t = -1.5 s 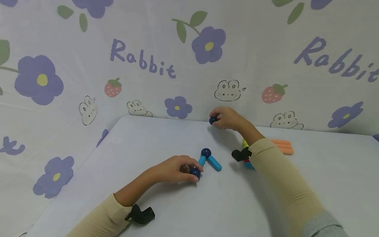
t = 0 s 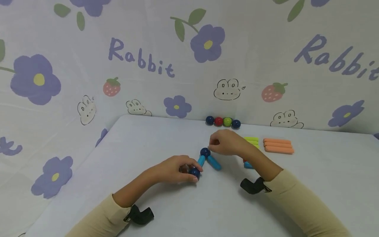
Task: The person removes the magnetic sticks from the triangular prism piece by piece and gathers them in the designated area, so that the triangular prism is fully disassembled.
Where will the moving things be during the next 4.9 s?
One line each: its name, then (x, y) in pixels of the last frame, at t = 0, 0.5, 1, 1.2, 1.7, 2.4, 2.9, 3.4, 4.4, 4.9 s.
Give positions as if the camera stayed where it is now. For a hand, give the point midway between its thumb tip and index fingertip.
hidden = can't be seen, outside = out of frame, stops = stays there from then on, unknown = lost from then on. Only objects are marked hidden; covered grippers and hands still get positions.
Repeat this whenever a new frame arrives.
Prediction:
light blue magnetic stick: (214, 163) (211, 161) (218, 168) (226, 171) (248, 172) stops
dark blue magnetic ball: (205, 152) (205, 152) (205, 152) (205, 152) (205, 152) (205, 152) (205, 152) (205, 151) (200, 134) (199, 122)
right hand: (211, 145) (213, 160) (219, 164) (227, 168) (251, 171) (252, 167) (231, 154) (204, 149) (201, 134) (202, 121)

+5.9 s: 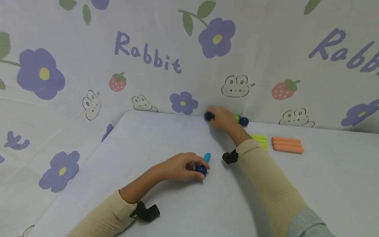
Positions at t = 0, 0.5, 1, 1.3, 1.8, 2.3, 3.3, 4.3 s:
light blue magnetic stick: (207, 159) (207, 159) (210, 166) (213, 171) (224, 174) (257, 183) (258, 175) (260, 175)
dark blue magnetic ball: (201, 170) (201, 171) (201, 171) (201, 172) (201, 172) (201, 172) (201, 172) (194, 116)
left hand: (208, 169) (208, 168) (208, 168) (208, 169) (208, 169) (208, 169) (208, 169) (200, 116)
right hand: (212, 116) (213, 119) (208, 158) (214, 166) (224, 170) (257, 179) (257, 170) (258, 166)

